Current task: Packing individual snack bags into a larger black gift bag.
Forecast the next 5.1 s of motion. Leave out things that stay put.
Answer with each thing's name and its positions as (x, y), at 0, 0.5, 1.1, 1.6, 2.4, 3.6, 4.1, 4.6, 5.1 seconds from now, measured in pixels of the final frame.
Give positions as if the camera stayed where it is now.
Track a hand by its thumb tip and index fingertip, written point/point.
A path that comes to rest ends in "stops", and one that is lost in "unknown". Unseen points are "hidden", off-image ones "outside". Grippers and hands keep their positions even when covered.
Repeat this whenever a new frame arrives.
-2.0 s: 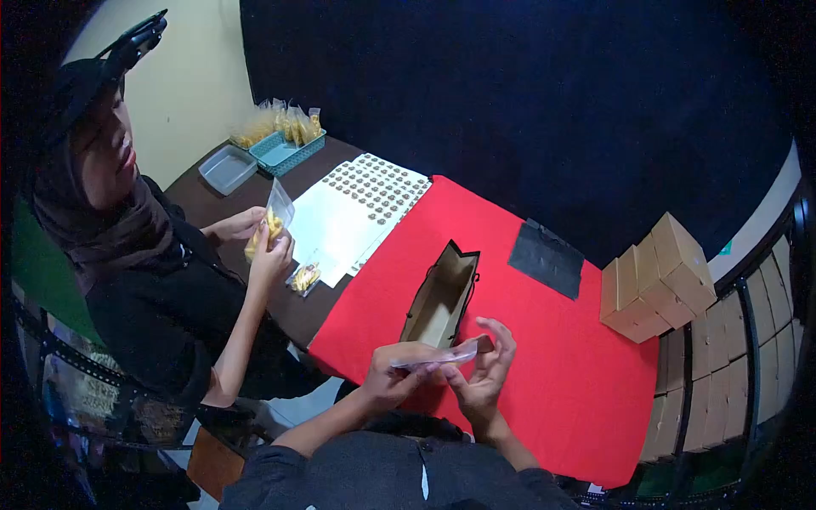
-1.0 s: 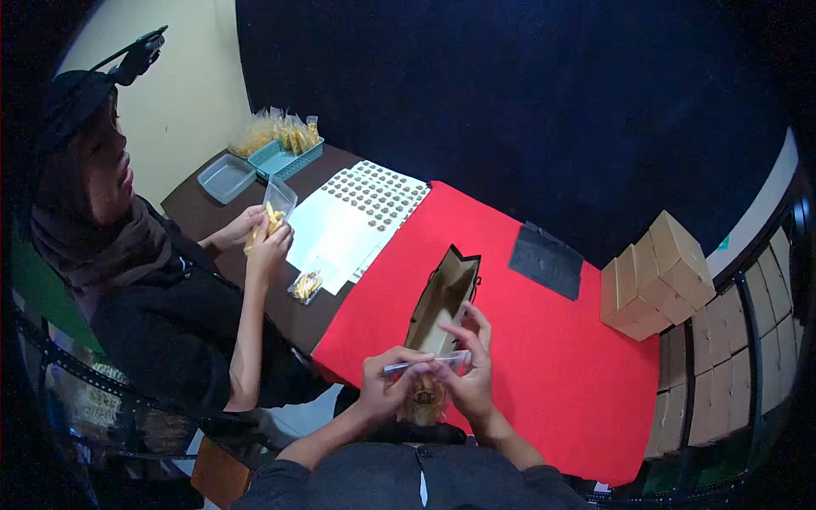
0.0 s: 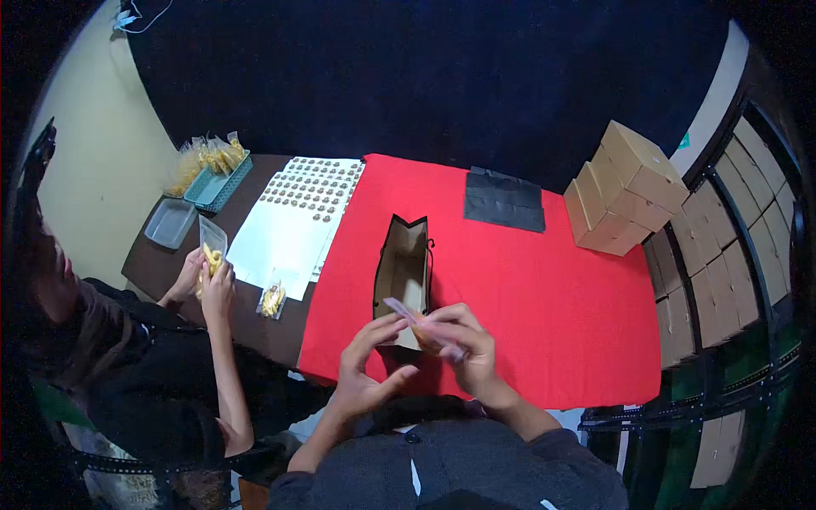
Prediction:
clear zip bag of yellow snack sticks: (423, 329) (415, 356) (436, 323) (431, 369) (397, 319) (363, 312) (390, 311) (400, 304) (428, 356)
left hand: (413, 362)/(399, 324) (409, 349)/(414, 345) (365, 336)/(374, 305) (425, 357)/(426, 343) (397, 336)/(388, 310) (385, 334)/(359, 306) (410, 342)/(387, 309) (418, 342)/(392, 307) (436, 390)/(413, 333)
right hand: (453, 343)/(432, 316) (422, 351)/(429, 330) (464, 311)/(451, 310) (430, 349)/(430, 326) (399, 332)/(394, 303) (394, 372)/(390, 312) (406, 364)/(405, 315) (421, 361)/(422, 316) (460, 321)/(451, 330)

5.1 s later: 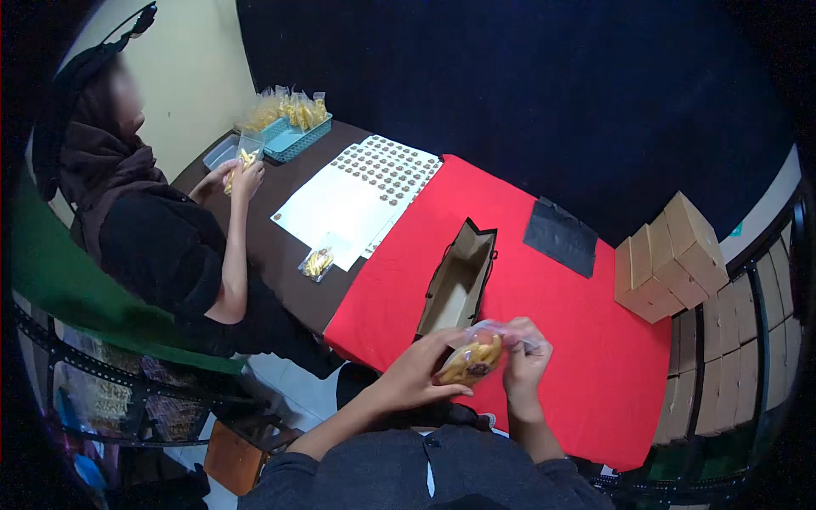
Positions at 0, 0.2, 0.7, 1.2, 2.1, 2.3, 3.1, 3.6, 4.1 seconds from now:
clear zip bag of yellow snack sticks: (474, 356) (456, 365) (453, 347) (446, 351) (434, 326) (444, 344) (469, 303) (451, 372) (492, 346)
left hand: (470, 390)/(468, 330) (453, 373)/(446, 343) (393, 362)/(400, 320) (470, 389)/(464, 329) (459, 372)/(440, 309) (455, 361)/(455, 328) (424, 358)/(428, 324) (445, 360)/(451, 352) (469, 360)/(473, 338)
right hand: (515, 331)/(502, 338) (471, 351)/(468, 348) (497, 328)/(487, 304) (452, 366)/(467, 318) (448, 363)/(442, 330) (454, 331)/(467, 311) (492, 320)/(485, 313) (479, 355)/(486, 327) (558, 333)/(529, 324)

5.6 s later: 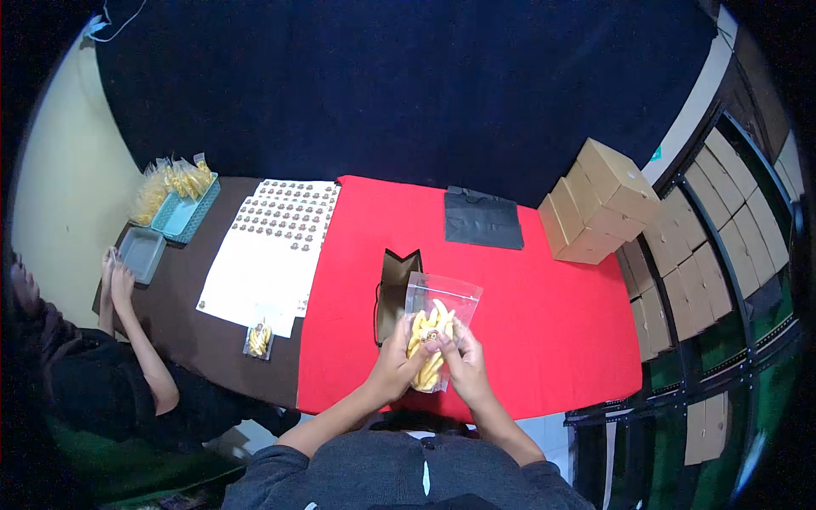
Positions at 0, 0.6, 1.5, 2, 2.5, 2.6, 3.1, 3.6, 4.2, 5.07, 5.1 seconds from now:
clear zip bag of yellow snack sticks: (433, 329) (402, 326) (414, 347) (430, 359) (430, 384) (428, 373) (376, 362) (374, 415) (406, 375) (415, 332) (417, 335)
left hand: (427, 337)/(424, 319) (395, 330)/(392, 314) (399, 350)/(399, 334) (439, 360)/(426, 330) (404, 348)/(416, 353) (407, 349)/(416, 348) (401, 390)/(368, 346) (370, 412)/(366, 400) (418, 396)/(397, 365) (431, 355)/(426, 326) (430, 355)/(425, 324)
right hand: (440, 336)/(439, 311) (409, 332)/(405, 312) (423, 351)/(411, 331) (451, 340)/(445, 341) (461, 350)/(437, 360) (460, 346)/(437, 353) (411, 372)/(377, 341) (385, 396)/(382, 382) (421, 396)/(420, 377) (440, 348)/(435, 326) (433, 352)/(429, 328)

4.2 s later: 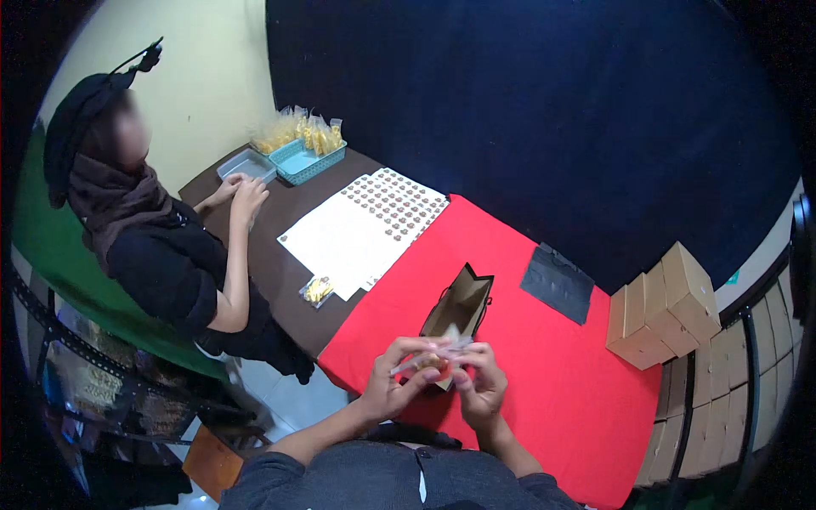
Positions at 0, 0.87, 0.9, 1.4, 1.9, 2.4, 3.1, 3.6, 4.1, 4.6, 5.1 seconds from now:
clear zip bag of yellow snack sticks: (437, 357) (463, 326) (464, 330) (465, 350) (454, 320) (444, 351) (443, 327) (455, 349) (441, 357) (457, 348) (430, 375)
left hand: (437, 379)/(434, 344) (466, 351)/(474, 327) (465, 351)/(474, 325) (449, 335)/(465, 329) (451, 347)/(456, 323) (433, 330)/(447, 330) (446, 361)/(453, 315) (433, 331)/(434, 310) (443, 359)/(455, 351) (453, 386)/(450, 332) (429, 358)/(440, 356)
right hand: (439, 382)/(447, 366) (477, 349)/(482, 330) (470, 350)/(476, 330) (489, 338)/(485, 325) (467, 343)/(465, 320) (470, 350)/(471, 351) (466, 351)/(459, 337) (483, 348)/(477, 347) (458, 352)/(469, 332) (459, 364)/(468, 351) (438, 365)/(440, 341)

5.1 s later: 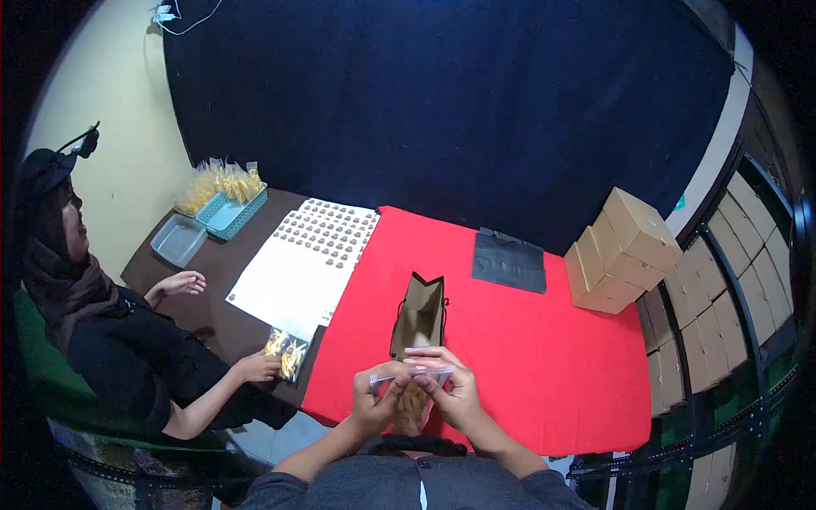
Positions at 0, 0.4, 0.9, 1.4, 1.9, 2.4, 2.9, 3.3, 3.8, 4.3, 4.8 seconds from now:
clear zip bag of yellow snack sticks: (412, 395) (418, 403) (418, 362) (437, 404) (424, 371) (451, 372) (416, 371) (444, 357) (420, 389) (425, 359) (435, 375)
left hand: (405, 380)/(415, 374) (394, 390)/(421, 374) (437, 403)/(421, 352) (424, 388)/(434, 374) (426, 391)/(424, 368) (407, 366)/(405, 338) (408, 374)/(410, 361) (398, 366)/(391, 344) (412, 379)/(419, 364) (448, 397)/(431, 342) (434, 380)/(429, 348)
right hand: (416, 385)/(409, 361) (438, 381)/(417, 365) (437, 397)/(431, 351) (464, 367)/(449, 369) (444, 370)/(445, 346) (488, 354)/(467, 346) (435, 374)/(449, 335) (472, 355)/(463, 341) (434, 370)/(439, 364) (436, 382)/(442, 358) (457, 357)/(460, 350)

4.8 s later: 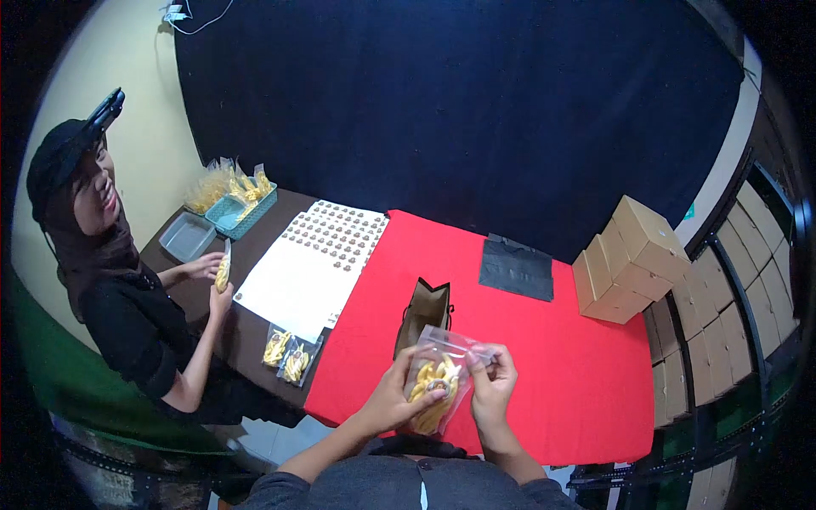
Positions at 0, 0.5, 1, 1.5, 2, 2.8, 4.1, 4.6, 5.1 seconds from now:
clear zip bag of yellow snack sticks: (437, 380) (424, 363) (438, 382) (431, 363) (418, 375) (403, 359) (391, 368) (382, 340) (389, 360)
left hand: (436, 385)/(432, 353) (423, 371)/(418, 352) (438, 394)/(433, 368) (447, 396)/(430, 347) (406, 377)/(418, 366) (384, 378)/(365, 347) (385, 356)/(383, 344) (397, 365)/(388, 330) (363, 346)/(352, 331)
right hand: (460, 363)/(463, 355) (424, 377)/(433, 349) (458, 360)/(448, 348) (442, 382)/(442, 341) (454, 367)/(471, 329) (419, 357)/(411, 339) (412, 354)/(412, 348) (394, 357)/(399, 340) (410, 351)/(407, 352)

